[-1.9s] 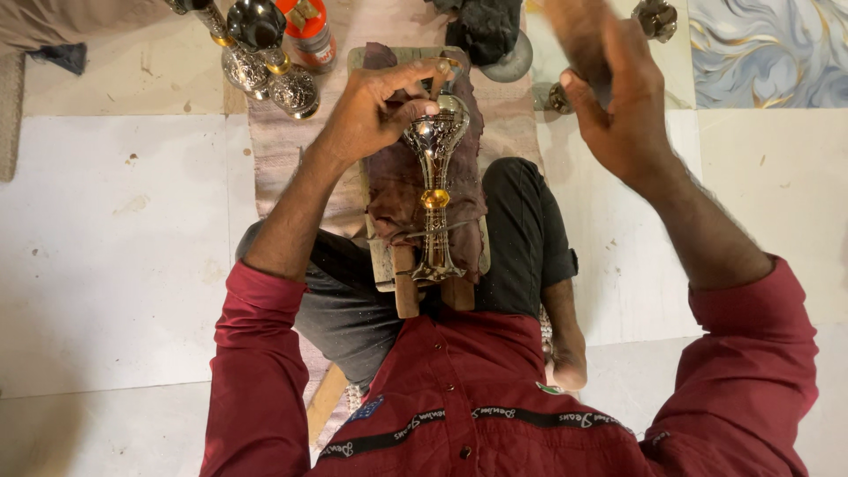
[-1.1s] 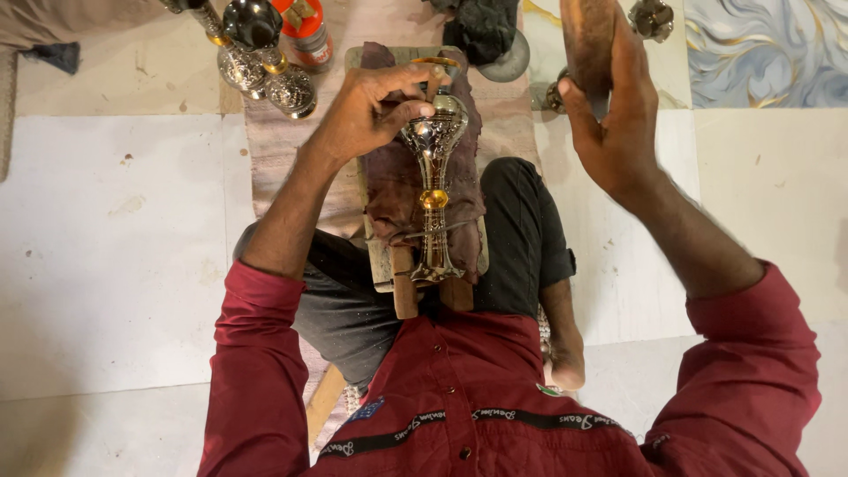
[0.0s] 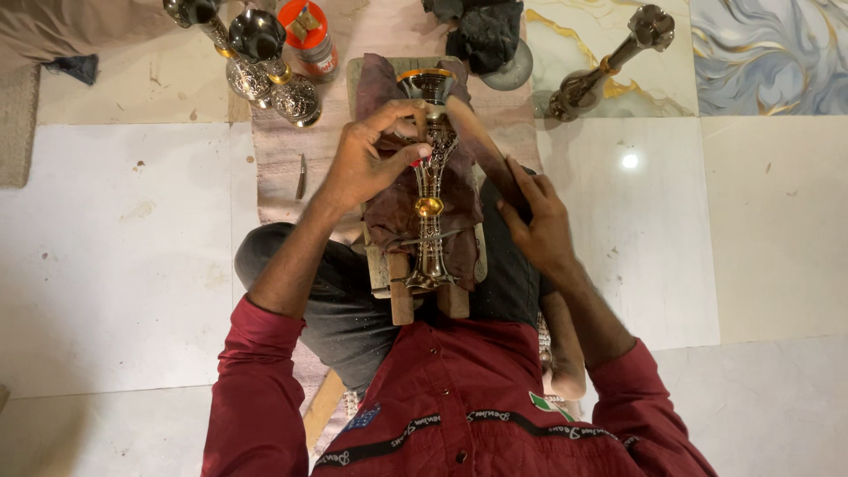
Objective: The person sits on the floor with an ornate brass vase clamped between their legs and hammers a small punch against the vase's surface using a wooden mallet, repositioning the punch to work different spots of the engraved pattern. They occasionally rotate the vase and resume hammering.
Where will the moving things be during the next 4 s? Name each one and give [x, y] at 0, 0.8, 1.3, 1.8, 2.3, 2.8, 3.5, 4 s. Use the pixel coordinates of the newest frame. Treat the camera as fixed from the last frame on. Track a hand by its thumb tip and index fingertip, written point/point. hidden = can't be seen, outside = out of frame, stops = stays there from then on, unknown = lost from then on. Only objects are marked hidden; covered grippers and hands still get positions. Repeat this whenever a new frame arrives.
wooden mallet stick: [490, 159] [494, 146] [523, 110] [500, 156] [528, 114] [531, 115] [536, 113] [553, 90]
small punch with red band: [420, 135] [440, 139] [439, 141] [440, 147] stops
left hand: [428, 150]/[425, 106] [440, 158]/[444, 113] [440, 160]/[444, 113] [438, 165]/[443, 122] [443, 164]/[440, 115] [443, 167]/[439, 120] [442, 165]/[444, 121] [442, 164]/[450, 119]
right hand: [501, 208]/[511, 163] [527, 186]/[524, 129] [555, 153]/[555, 90] [528, 195]/[521, 145] [568, 146]/[555, 99] [574, 136]/[542, 97] [571, 132]/[552, 89] [552, 135]/[565, 77]

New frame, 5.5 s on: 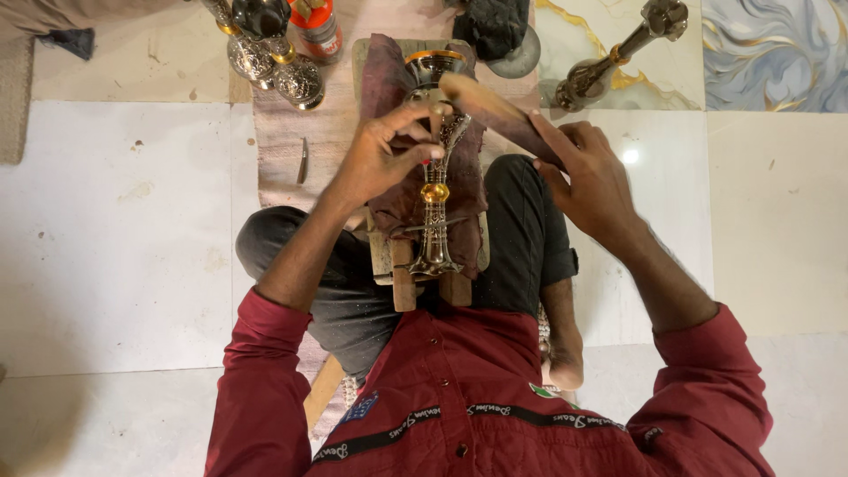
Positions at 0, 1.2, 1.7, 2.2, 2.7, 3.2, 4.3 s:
wooden mallet stick: [514, 125] [539, 77] [560, 89] [512, 145] [511, 163] [509, 179] [581, 321]
small punch with red band: [435, 130] [445, 136] [441, 137] [379, 102] [433, 63] [406, 83] hidden
left hand: [438, 153]/[445, 111] [444, 154]/[454, 111] [440, 152]/[453, 111] [392, 114]/[371, 60] [439, 87]/[440, 40] [415, 101]/[414, 61] outside
right hand: [537, 165]/[536, 114] [544, 132]/[551, 75] [543, 138]/[567, 77] [507, 190]/[523, 153] [507, 211]/[521, 178] [481, 216]/[507, 207] [565, 306]/[536, 320]

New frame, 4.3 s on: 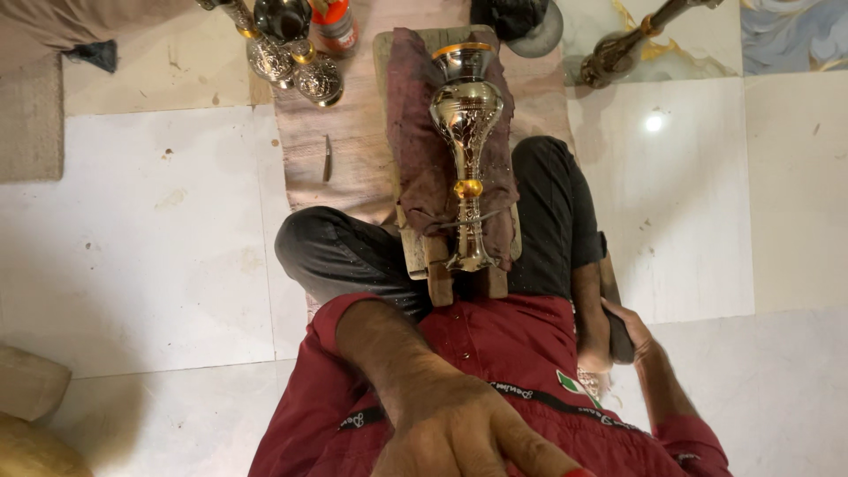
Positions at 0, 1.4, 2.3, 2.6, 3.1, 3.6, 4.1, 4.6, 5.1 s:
wooden mallet stick: [612, 302] [618, 219] [533, 134] [537, 125] [553, 61] [551, 55] [535, 65] [525, 74] [513, 100]
small punch with red band: hidden [443, 147] [470, 147] stops
left hand: outside/[497, 476] [452, 168]/[447, 148] [472, 171]/[472, 135] [474, 167]/[477, 131] [471, 164]/[469, 128] [474, 165]/[477, 124] stops
right hand: [595, 288]/[565, 303] [586, 229]/[598, 234] [560, 173]/[568, 136] [569, 148]/[581, 126] [547, 117]/[554, 105] [547, 113]/[552, 94] [538, 115]/[540, 83] [540, 120]/[546, 101] [560, 115]/[552, 91]

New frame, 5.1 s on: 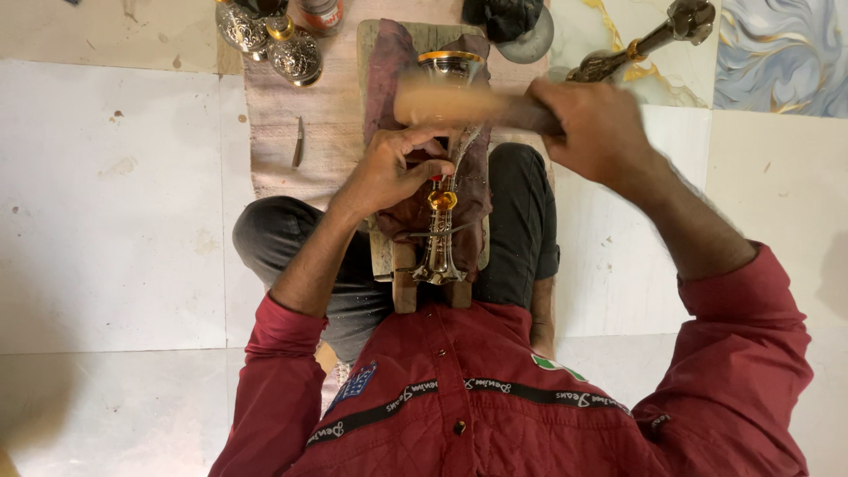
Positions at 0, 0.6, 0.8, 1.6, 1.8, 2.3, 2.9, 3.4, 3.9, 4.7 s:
wooden mallet stick: [497, 109] [512, 72] [507, 73] [500, 99] [501, 100] [494, 91] [541, 126] [527, 144] [549, 124] [515, 142]
small punch with red band: [449, 150] [449, 146] [447, 146] [443, 148] [442, 145] [438, 147] [395, 119] [410, 108] [386, 93] [426, 83]
left hand: [447, 168]/[457, 133] [447, 166]/[457, 127] [446, 167]/[457, 130] [446, 166]/[449, 139] [447, 165]/[451, 136] [447, 168]/[452, 128] [412, 131]/[396, 97] [424, 122]/[412, 86] [404, 103]/[387, 69] [437, 99]/[434, 63]
right hand: [541, 130]/[537, 105] [531, 122]/[535, 95] [524, 118]/[530, 92] [547, 112]/[538, 90] [543, 109]/[536, 87] [536, 111]/[534, 88] [525, 171]/[548, 155] [508, 187]/[530, 167] [506, 155]/[511, 150] [505, 186]/[531, 150]

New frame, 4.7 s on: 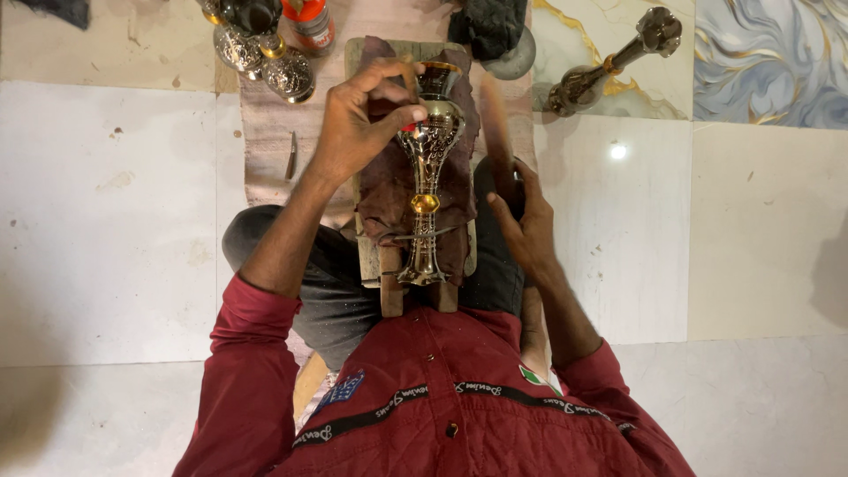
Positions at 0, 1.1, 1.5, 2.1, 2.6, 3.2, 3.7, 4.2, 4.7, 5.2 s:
wooden mallet stick: [500, 152] [502, 159] [540, 151] [565, 159] [514, 153] [520, 140] [547, 129] [543, 129] [520, 126] [537, 121]
small punch with red band: [411, 95] [453, 140] [456, 142] [457, 145] [441, 143] [448, 135] [451, 135] [447, 133] [426, 113] [437, 121]
left hand: [421, 111]/[417, 77] [443, 156]/[466, 127] [446, 158]/[466, 129] [447, 161]/[470, 131] [435, 156]/[452, 130] [439, 145]/[456, 109] [443, 145]/[462, 110] [439, 144]/[455, 115] [425, 129]/[431, 90] [430, 136]/[443, 98]
right hand: [492, 195]/[515, 159] [527, 206]/[528, 160] [554, 191]/[562, 145] [553, 185]/[584, 141] [556, 185]/[540, 148] [548, 181]/[543, 130] [555, 158]/[572, 105] [559, 164]/[562, 109] [557, 165]/[541, 118] [577, 134]/[536, 102]

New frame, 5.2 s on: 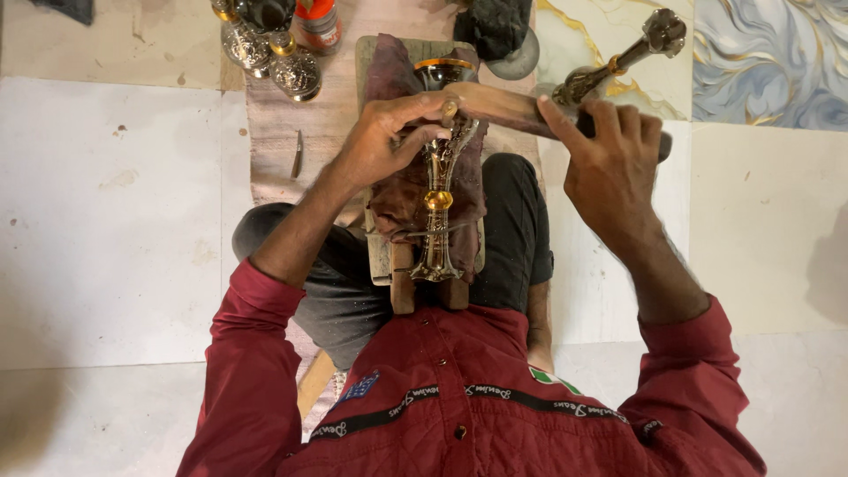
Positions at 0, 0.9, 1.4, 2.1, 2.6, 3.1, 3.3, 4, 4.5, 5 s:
wooden mallet stick: [546, 119] [539, 84] [523, 107] [552, 89] [522, 52] [524, 54] [527, 52] [522, 72] [520, 56] [472, 26]
small punch with red band: [447, 119] [446, 118] [438, 126] [431, 105] [432, 101] [428, 103] [428, 103] [418, 112] [405, 106] [408, 104]
left hand: [439, 134]/[453, 96] [439, 134]/[446, 112] [436, 135]/[442, 101] [436, 118]/[437, 80] [441, 114]/[443, 75] [438, 117]/[429, 63] [438, 115]/[424, 64] [429, 116]/[414, 84] [425, 106]/[402, 64] [426, 104]/[402, 61]
right hand: [585, 132]/[546, 100] [568, 123]/[566, 65] [561, 118]/[520, 90] [576, 99]/[539, 75] [566, 69]/[514, 33] [568, 68]/[510, 37] [563, 70]/[512, 41] [561, 87]/[516, 58] [560, 79]/[517, 45] [539, 37]/[468, 17]

